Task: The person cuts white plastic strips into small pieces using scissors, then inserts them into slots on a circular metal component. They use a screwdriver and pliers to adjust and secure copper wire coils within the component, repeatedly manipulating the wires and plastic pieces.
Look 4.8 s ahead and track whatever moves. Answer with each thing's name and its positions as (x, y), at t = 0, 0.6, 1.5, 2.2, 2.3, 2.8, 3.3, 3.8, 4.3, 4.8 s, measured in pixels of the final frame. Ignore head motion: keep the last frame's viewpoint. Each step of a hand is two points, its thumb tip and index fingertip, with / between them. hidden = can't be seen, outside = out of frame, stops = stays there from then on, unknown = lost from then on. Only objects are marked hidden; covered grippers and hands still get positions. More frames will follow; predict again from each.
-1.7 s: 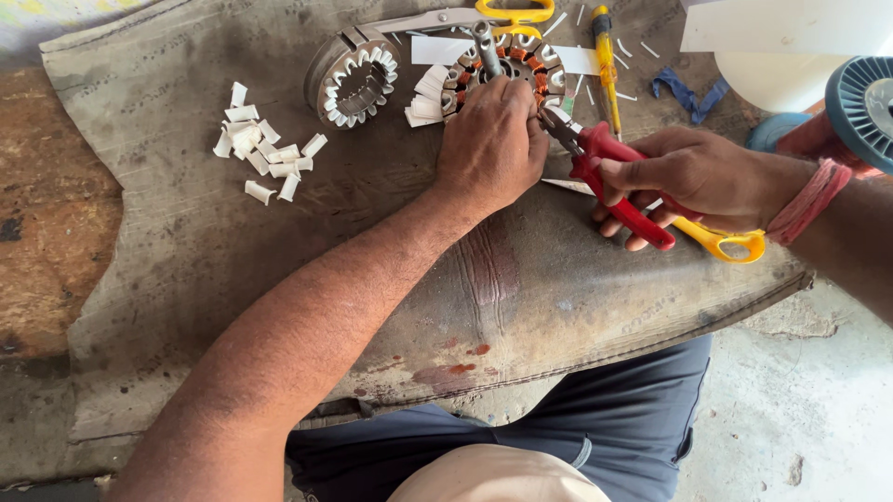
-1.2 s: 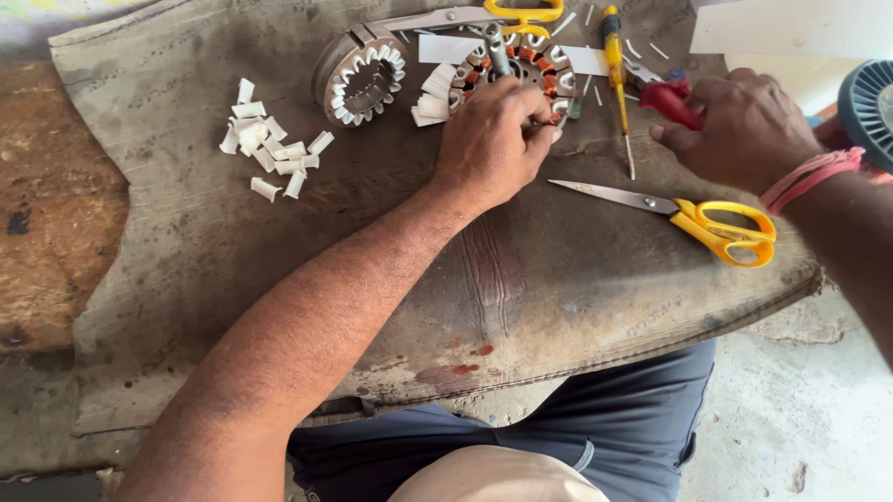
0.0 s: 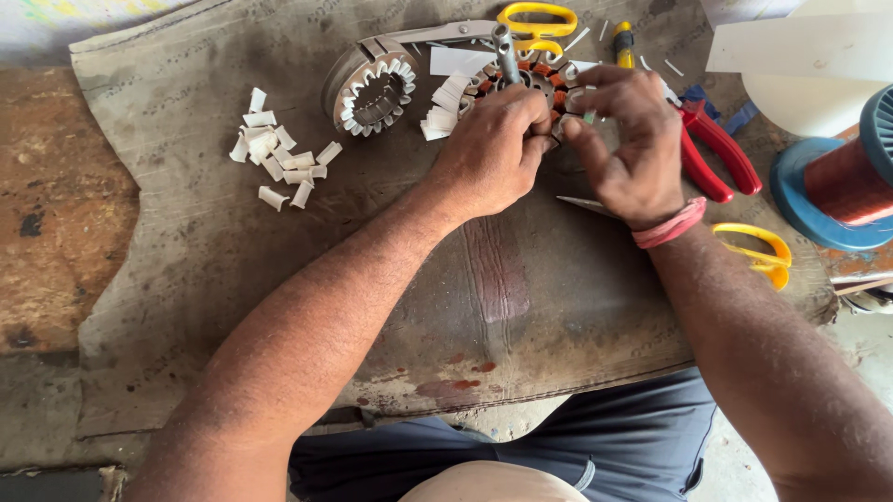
round metal stator with copper coils: (522, 100) (527, 88) (562, 54) (553, 88) (552, 88) (557, 85) (549, 88) (548, 87) (550, 89) (542, 75)
left hand: (544, 142)/(535, 136) (531, 93)/(527, 103) outside/(565, 2) (556, 20)/(561, 20) (556, 18)/(558, 20) (568, 50)/(554, 35) (565, 45)/(561, 35) (562, 49)/(561, 35) (570, 50)/(568, 35) (544, 12)/(541, 5)
right hand: (574, 129)/(592, 106) (527, 140)/(581, 60) (530, 95)/outside (533, 116)/(604, 31) (535, 117)/(604, 30) (545, 103)/outside (581, 55)/(591, 36) (608, 67)/(613, 33) (616, 57)/(613, 45) (640, 45)/(642, 52)

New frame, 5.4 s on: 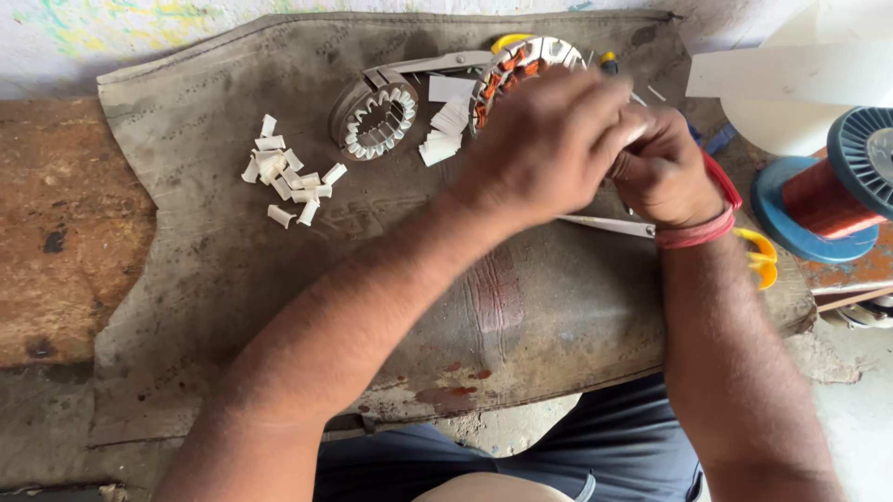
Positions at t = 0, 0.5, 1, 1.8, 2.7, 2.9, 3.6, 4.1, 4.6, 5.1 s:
small bundle of copper wire: hidden hidden (589, 125) (576, 124) (569, 120) (569, 122) (575, 121) (585, 120) (589, 123) (592, 125)
left hand: (625, 123)/(618, 75) (596, 141)/(600, 94) (572, 131)/(570, 132) (574, 110)/(565, 143) (562, 115)/(548, 125) (559, 126)/(547, 134) (568, 124)/(552, 132) (582, 121)/(581, 120) (617, 157)/(588, 145) (584, 119)/(589, 117)
right hand: (602, 149)/(600, 152) (614, 127)/(608, 123) (601, 129)/(605, 117) (585, 122)/(586, 119) (572, 143)/(582, 106) (571, 133)/(577, 120) (572, 133)/(577, 117) (589, 122)/(591, 143) (599, 143)/(602, 158) (598, 130)/(596, 149)

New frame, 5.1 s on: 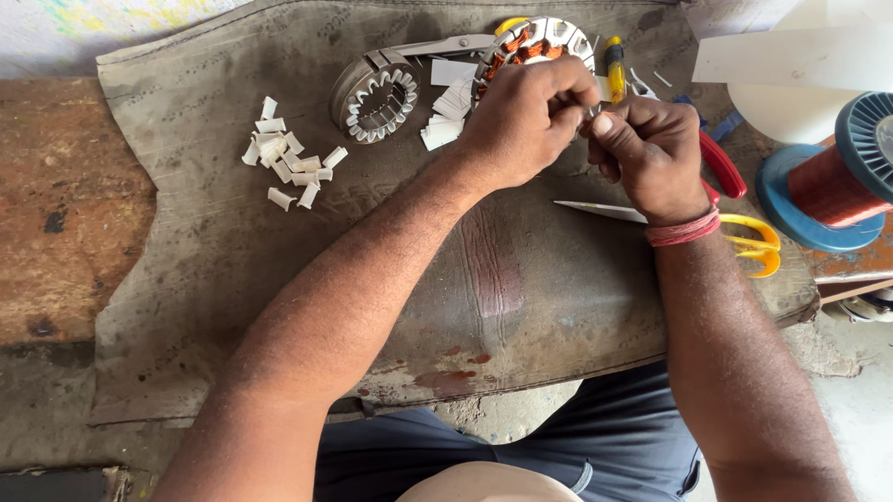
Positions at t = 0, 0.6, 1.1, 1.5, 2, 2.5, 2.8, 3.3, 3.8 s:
small bundle of copper wire: (592, 113) (595, 110) (609, 110) (600, 98) (596, 81) (599, 82) (602, 82) (586, 112) (596, 116)
left hand: (584, 106)/(588, 104) (587, 114)/(581, 110) (585, 102)/(590, 79) (578, 93)/(578, 79) (577, 84)/(586, 67) (575, 86)/(584, 73) (577, 90)/(574, 80) (582, 103)/(576, 87) (596, 104)/(587, 122)
right hand: (598, 118)/(595, 137) (603, 114)/(595, 131) (631, 91)/(618, 105) (602, 113)/(598, 122) (597, 142)/(597, 153) (611, 131)/(612, 140) (617, 129)/(618, 139) (578, 123)/(590, 122) (597, 114)/(604, 121)

